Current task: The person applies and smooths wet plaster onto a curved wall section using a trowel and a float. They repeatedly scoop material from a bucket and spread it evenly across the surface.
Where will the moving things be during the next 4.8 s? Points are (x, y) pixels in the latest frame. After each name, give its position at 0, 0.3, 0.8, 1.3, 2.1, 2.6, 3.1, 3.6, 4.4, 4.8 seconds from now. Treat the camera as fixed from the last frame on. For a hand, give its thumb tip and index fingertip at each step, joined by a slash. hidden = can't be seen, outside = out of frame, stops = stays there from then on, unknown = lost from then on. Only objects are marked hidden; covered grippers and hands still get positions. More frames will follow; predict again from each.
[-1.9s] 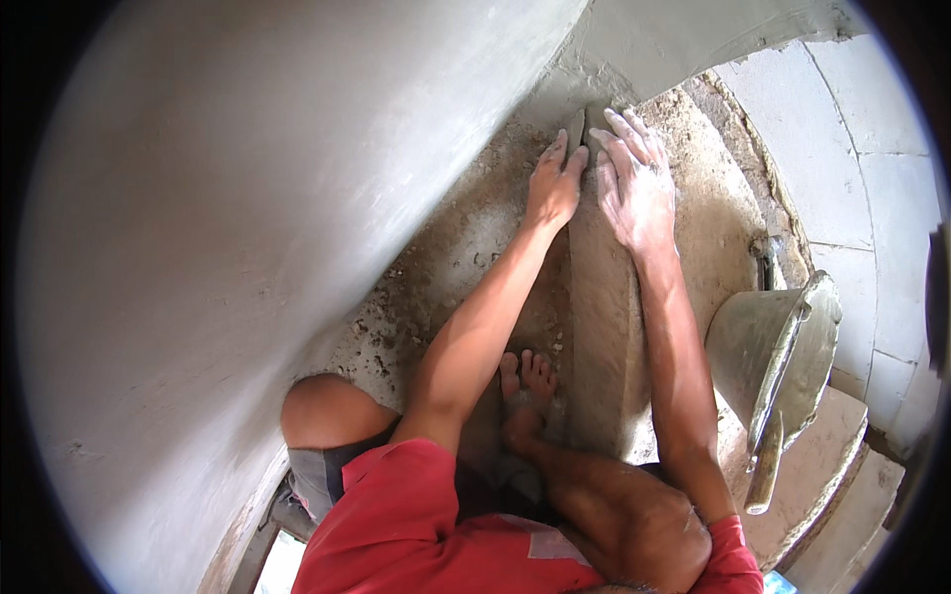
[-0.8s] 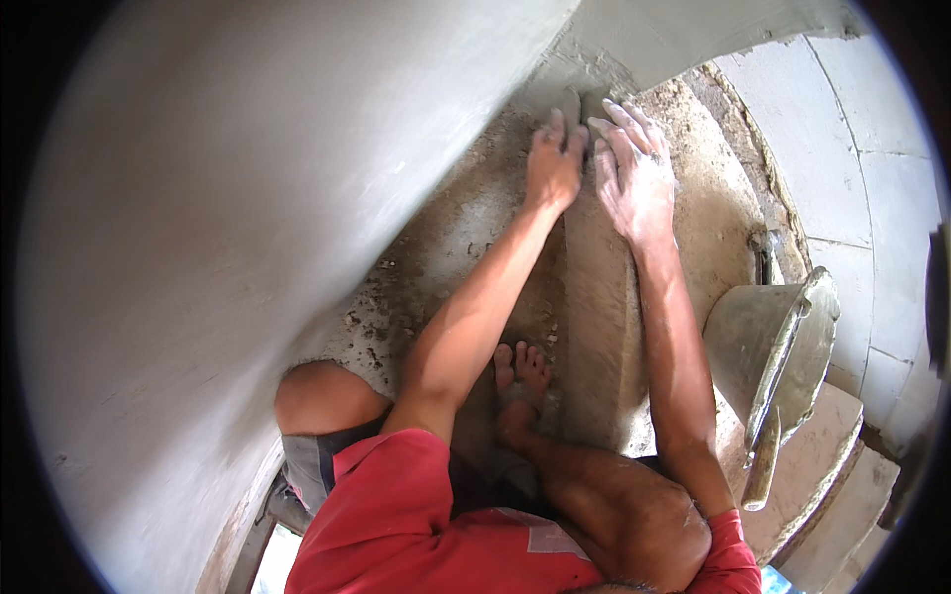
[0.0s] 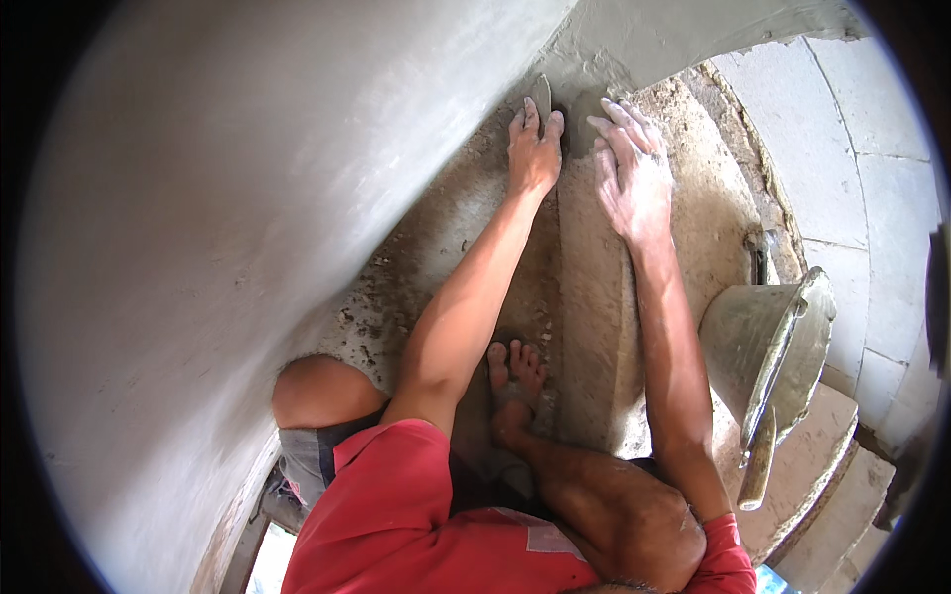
red plaster-smeared flat scraper: (541, 104) (566, 122) (552, 138) (544, 85) (584, 105) (564, 69) (559, 90) (585, 142) (532, 105) (532, 104)
left hand: (556, 113)/(522, 99) (576, 137)/(556, 125) (544, 150)/(539, 157) (564, 96)/(529, 85) (592, 112)/(570, 109) (590, 84)/(545, 68) (573, 105)/(547, 91) (582, 165)/(570, 145) (550, 116)/(515, 100) (552, 119)/(519, 100)
right hand: (606, 145)/(597, 119) (604, 143)/(600, 117) (607, 142)/(601, 117) (604, 145)/(599, 120) (608, 140)/(602, 116) (623, 142)/(616, 120) (635, 141)/(624, 118) (633, 133)/(625, 112) (628, 140)/(621, 120) (632, 136)/(620, 118)

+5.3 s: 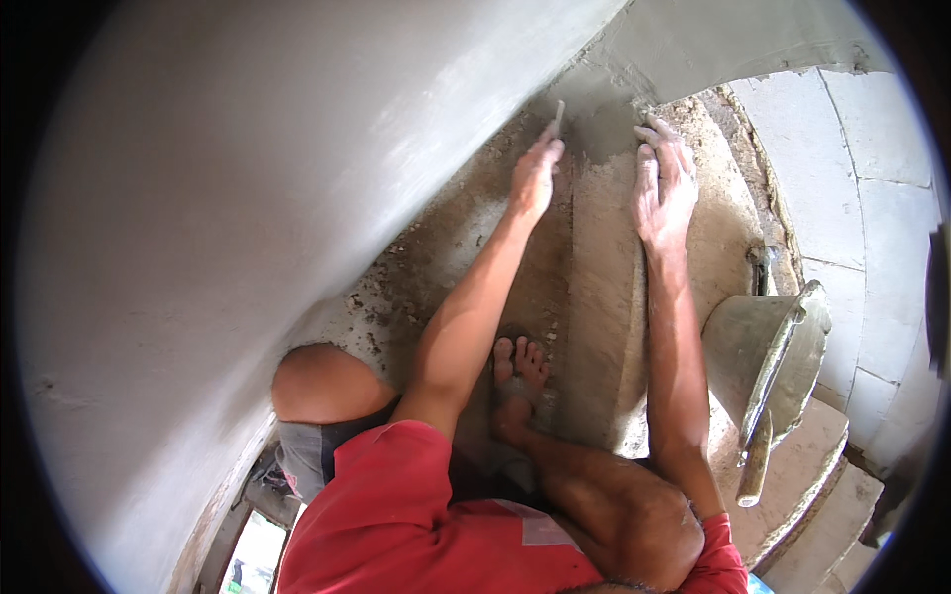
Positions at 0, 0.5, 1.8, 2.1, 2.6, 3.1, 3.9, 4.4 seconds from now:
red plaster-smeared flat scraper: (557, 122) (563, 121) (545, 115) (551, 120) (575, 135) (556, 121) (583, 156) (583, 182)
left hand: (561, 140)/(549, 124) (567, 137)/(555, 122) (543, 122)/(543, 119) (547, 125)/(552, 128) (576, 148)/(572, 136) (559, 143)/(548, 129) (580, 171)/(570, 152) (577, 190)/(575, 171)

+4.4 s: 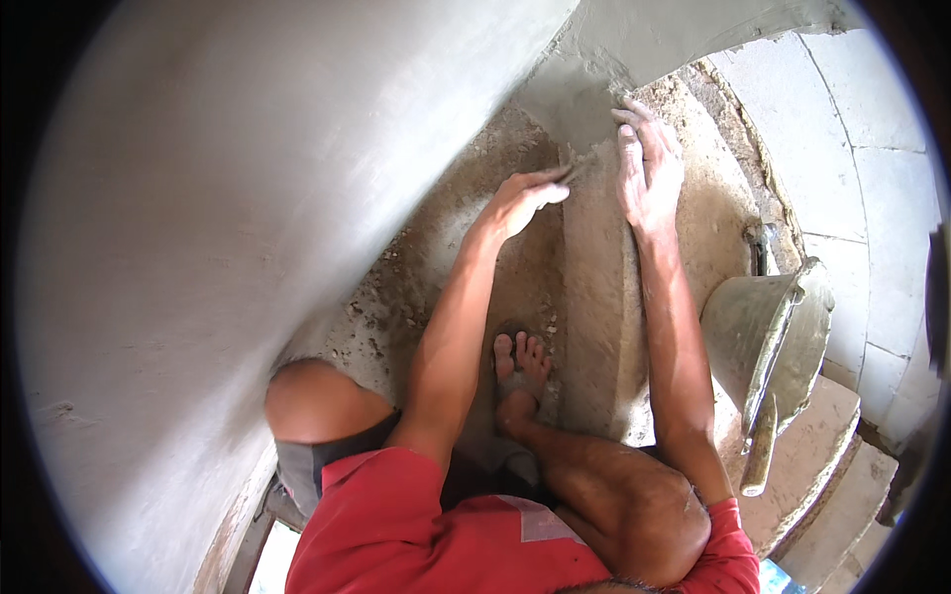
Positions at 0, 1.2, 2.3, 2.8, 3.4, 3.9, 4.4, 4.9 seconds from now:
red plaster-smeared flat scraper: (571, 172) (564, 105) (584, 111) (596, 111) (537, 147) (534, 159) (575, 122) (581, 166)
left hand: (565, 182)/(562, 163) (576, 119)/(548, 104) (595, 113)/(557, 94) (598, 128)/(574, 109) (515, 152)/(539, 166) (504, 157)/(516, 161) (544, 114)/(575, 100) (551, 138)/(594, 146)
right hand: (628, 129)/(619, 113) (627, 131)/(617, 120) (626, 127)/(617, 113) (630, 127)/(622, 112) (650, 130)/(645, 109) (619, 122)/(626, 106) (611, 162)/(622, 140) (728, 461)/(766, 454)

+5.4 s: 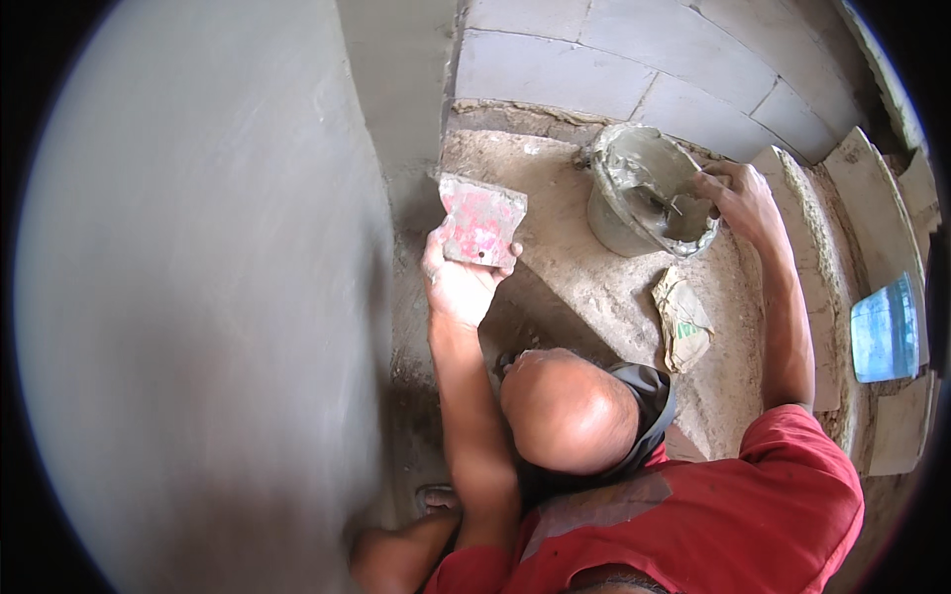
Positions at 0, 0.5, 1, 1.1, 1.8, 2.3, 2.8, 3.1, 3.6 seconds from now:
red plaster-smeared flat scraper: (481, 221) (507, 219) (548, 203) (566, 191) (668, 168) (639, 161) (405, 226) (403, 204) (406, 190)
wooden-handled trowel: (687, 190) (689, 198) (720, 205) (725, 207) (707, 238) (703, 224) stops
left hand: (440, 221)/(475, 202) (470, 214)/(505, 202) (509, 185)/(552, 188) (534, 172)/(566, 177) (652, 149)/(653, 155) (634, 157)/(638, 153) (424, 227)/(414, 222) (429, 212)/(397, 212) (433, 184)/(401, 195)
right hand: (706, 185)/(708, 175) (728, 216)/(721, 195) (761, 254)/(759, 229) (756, 263)/(761, 237) (720, 295)/(731, 277) (731, 280)/(737, 254) (641, 291)/(635, 281) (602, 303)/(589, 289) (590, 307)/(580, 294)

